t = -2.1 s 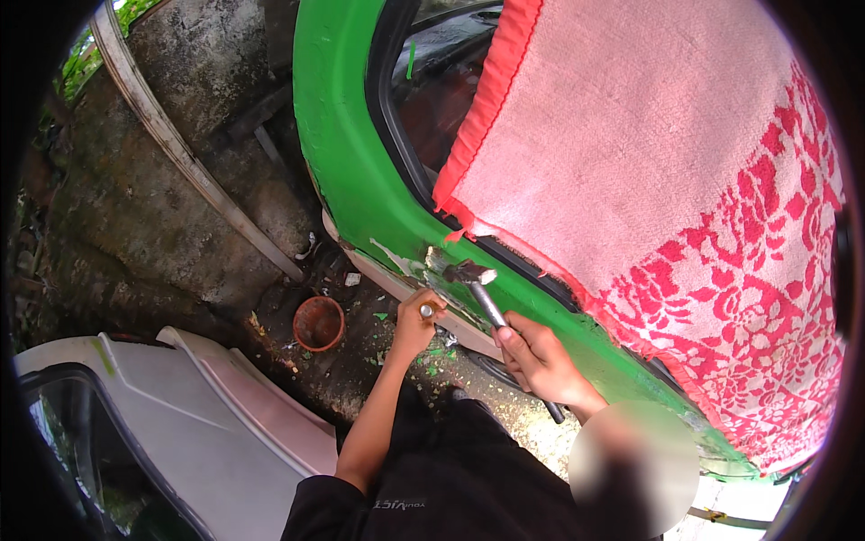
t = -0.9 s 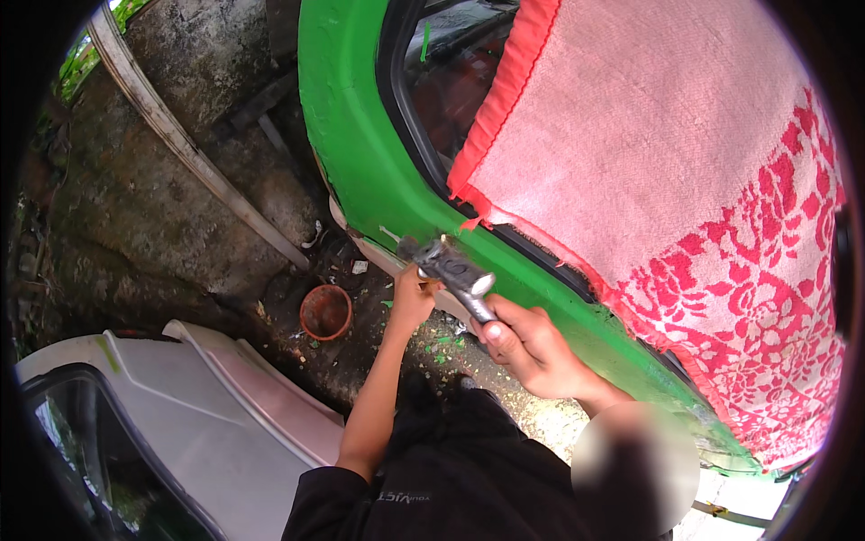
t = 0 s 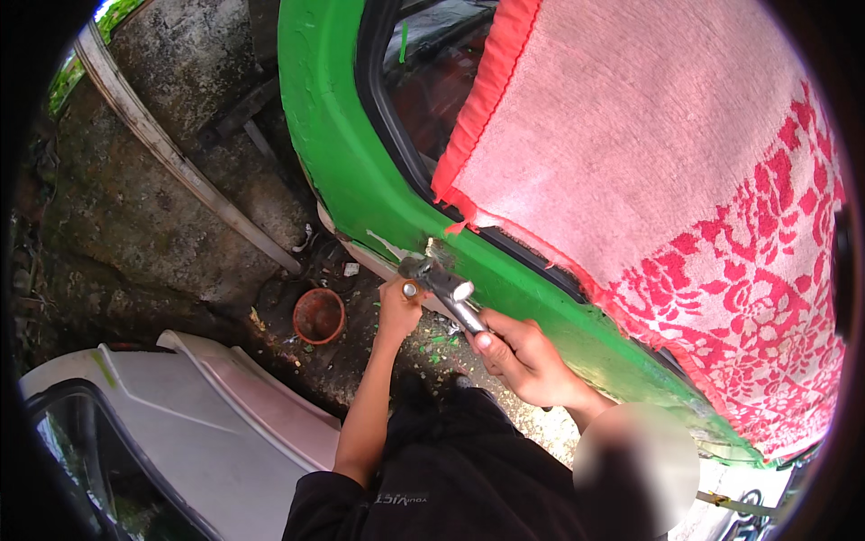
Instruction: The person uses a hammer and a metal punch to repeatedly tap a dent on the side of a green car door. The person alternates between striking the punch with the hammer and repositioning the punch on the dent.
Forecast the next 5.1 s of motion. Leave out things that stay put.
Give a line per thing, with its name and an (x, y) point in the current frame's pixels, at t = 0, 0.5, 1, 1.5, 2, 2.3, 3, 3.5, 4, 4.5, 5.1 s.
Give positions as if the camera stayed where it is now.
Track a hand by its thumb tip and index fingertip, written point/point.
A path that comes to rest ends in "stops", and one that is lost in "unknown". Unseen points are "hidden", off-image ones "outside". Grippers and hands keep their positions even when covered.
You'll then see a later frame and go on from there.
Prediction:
metal claw hammer: (468, 314) (462, 324) (511, 308) (468, 309) (485, 314) (500, 312) (507, 343) (510, 354) (503, 381) (515, 382) (508, 369)
yellow-handled screwdriver (punch): (412, 289) (412, 289) (411, 288) (426, 287) (415, 295) (400, 292) (431, 327) (419, 336) (437, 332) (455, 324) (450, 317)
left hand: (427, 290)/(425, 282) (429, 287)/(433, 279) (426, 292)/(425, 284) (435, 289)/(434, 283) (421, 299)/(425, 291) (412, 299)/(414, 286) (426, 335)/(439, 318) (424, 352)/(431, 333) (437, 335)/(442, 328) (454, 313)/(457, 321) (456, 309)/(454, 315)
right hand: (479, 334)/(480, 349) (478, 348)/(483, 352) (516, 334)/(512, 353) (480, 332)/(487, 338) (491, 332)/(499, 344) (503, 326)/(508, 347) (507, 354)/(507, 372) (511, 362)/(514, 379) (504, 387)/(503, 401) (516, 390)/(507, 389) (516, 382)/(513, 380)

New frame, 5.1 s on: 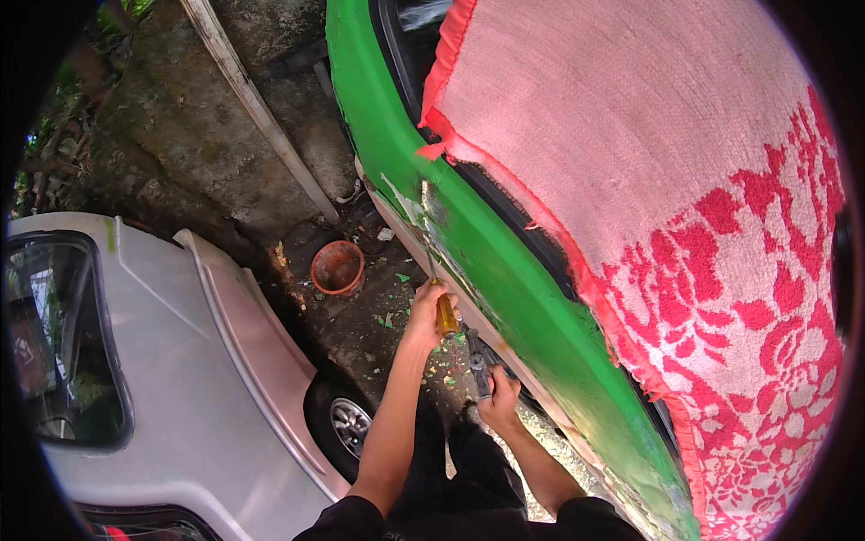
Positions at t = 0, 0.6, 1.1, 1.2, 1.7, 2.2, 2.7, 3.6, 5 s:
metal claw hammer: (481, 371) (482, 412) (485, 397) (487, 397) (468, 367) (482, 400) (472, 394) (467, 370) (487, 400)
right hand: (484, 388)/(484, 386) (481, 409)/(479, 398) (484, 394)/(483, 392) (484, 392)/(483, 389) (472, 383)/(474, 378) (478, 403)/(478, 391) (466, 390)/(471, 385) (468, 381)/(472, 380) (471, 410)/(466, 402)

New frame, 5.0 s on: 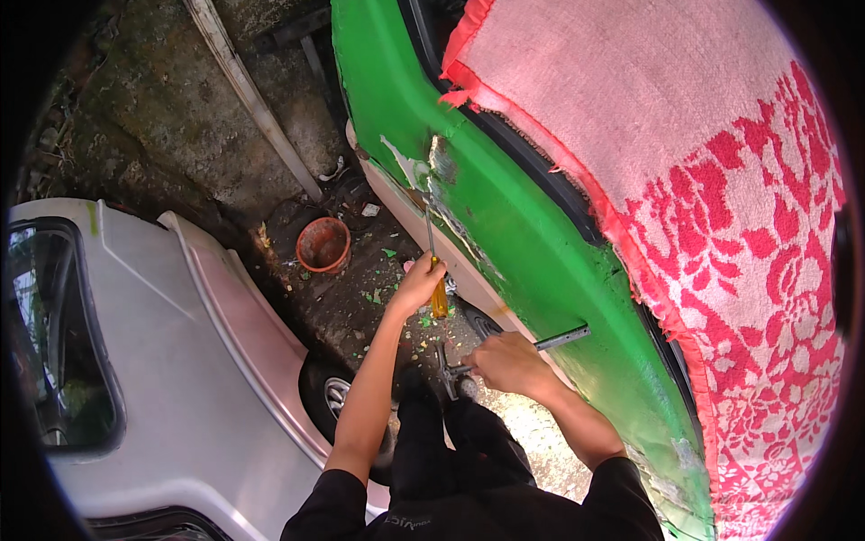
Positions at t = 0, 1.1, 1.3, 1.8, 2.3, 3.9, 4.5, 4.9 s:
right hand: (478, 371)/(472, 363) (485, 382)/(487, 379) (486, 385)/(488, 380) (487, 375)/(489, 371) (485, 378)/(485, 376) (475, 377)/(471, 376) (476, 366)/(471, 365) (475, 368)/(472, 367)

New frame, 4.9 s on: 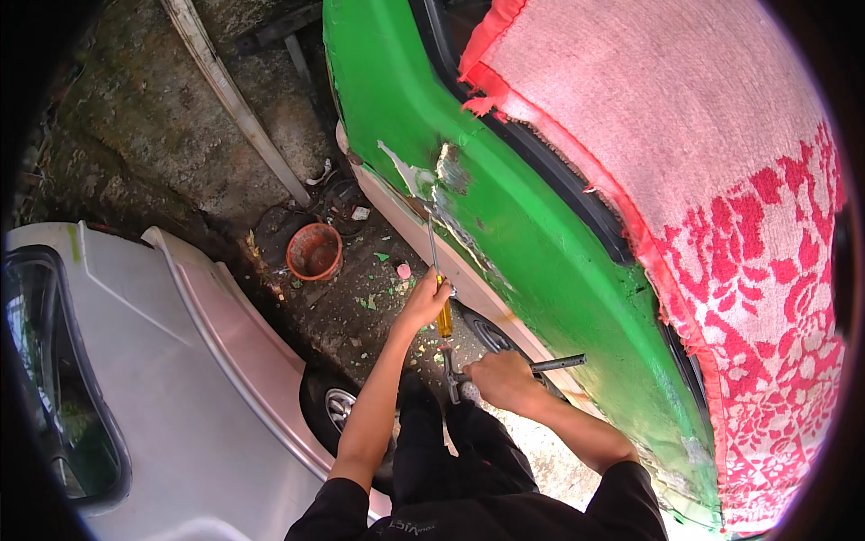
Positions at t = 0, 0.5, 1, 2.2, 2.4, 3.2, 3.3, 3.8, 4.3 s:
metal claw hammer: (497, 372) (498, 376) (502, 371) (491, 372) (487, 388) (488, 387) (487, 386) (490, 390) (495, 382)
right hand: (487, 381)/(483, 380) (493, 384)/(473, 371) (492, 383)/(473, 371) (476, 382)/(466, 370) (478, 399)/(464, 390) (481, 399)/(461, 386) (478, 398)/(459, 385) (478, 401)/(461, 389) (480, 388)/(465, 375)

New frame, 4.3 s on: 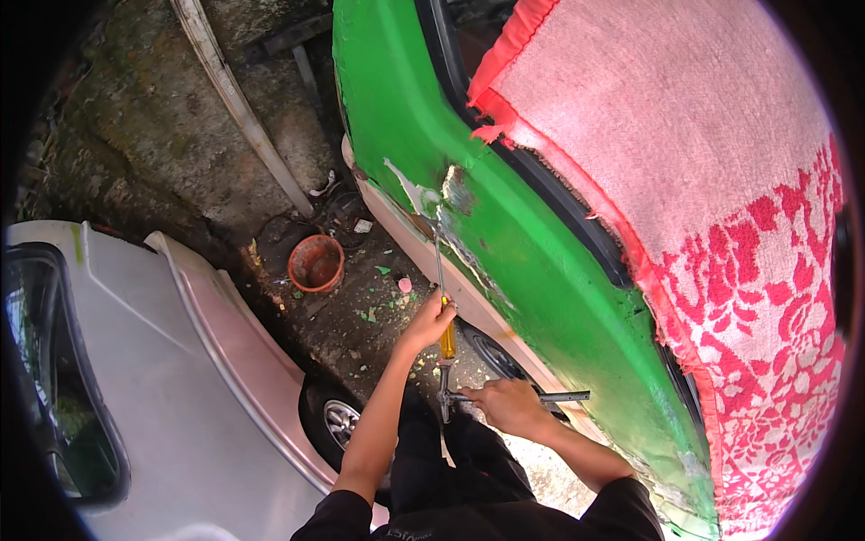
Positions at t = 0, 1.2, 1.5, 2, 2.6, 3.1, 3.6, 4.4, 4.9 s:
metal claw hammer: (495, 398) (494, 403) (498, 411) (498, 404) (500, 385) (465, 343) (461, 295) (461, 254) (465, 276)
yellow-handled screwdriver (punch): (445, 299) (446, 299) (445, 296) (443, 299) (398, 301) (358, 281) (334, 242) (366, 216) (385, 248)
left hand: (453, 303)/(447, 301) (456, 307)/(449, 305) (454, 304)/(450, 302) (452, 304)/(446, 305) (404, 288)/(400, 284) (365, 292)/(378, 260) (355, 234)/(358, 225) (389, 217)/(374, 212) (407, 253)/(399, 247)
right hand: (480, 404)/(465, 391) (479, 411)/(464, 397) (483, 420)/(469, 410) (481, 414)/(467, 401) (482, 389)/(474, 371) (455, 341)/(455, 321) (461, 299)/(460, 279) (458, 263)/(451, 253) (459, 290)/(450, 280)

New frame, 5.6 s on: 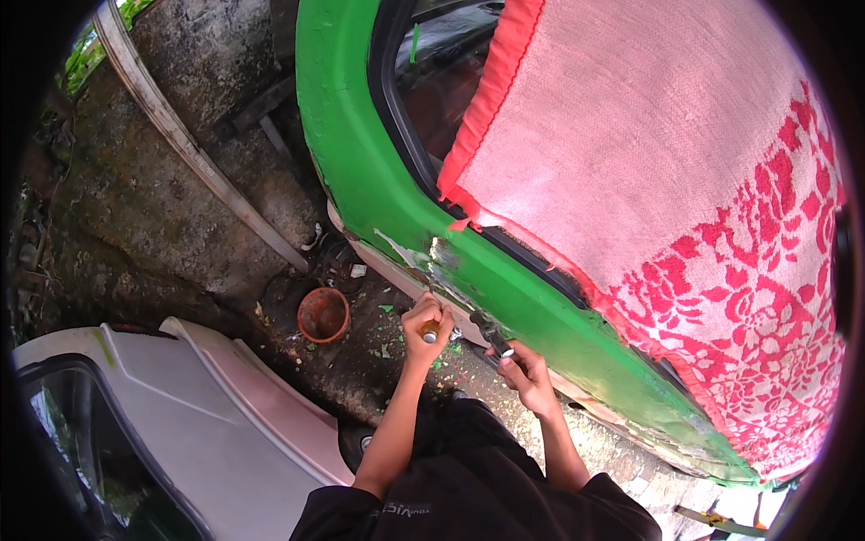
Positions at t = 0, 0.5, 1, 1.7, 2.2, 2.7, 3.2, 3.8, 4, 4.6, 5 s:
metal claw hammer: (500, 346) (505, 364) (500, 374) (472, 395) (502, 377) (478, 389) (489, 386) (485, 371) (497, 387) (477, 406) (483, 403)
yellow-handled screwdriver (punch): (430, 322) (446, 329) stops
left hand: (450, 309)/(435, 323) (463, 319)/(454, 329) (464, 317)/(453, 324) (461, 316)/(447, 322) (466, 323)/(453, 329) (462, 321)/(450, 328) (466, 322)/(456, 330) (469, 320)/(456, 325) stops
right hand: (502, 357)/(492, 352) (504, 379)/(495, 376) (502, 390)/(493, 389) (484, 405)/(480, 392) (506, 392)/(505, 383) (486, 403)/(486, 389) (497, 400)/(498, 391) (495, 395)/(496, 388) (501, 402)/(501, 398) (488, 419)/(487, 411) (486, 413)/(488, 407)

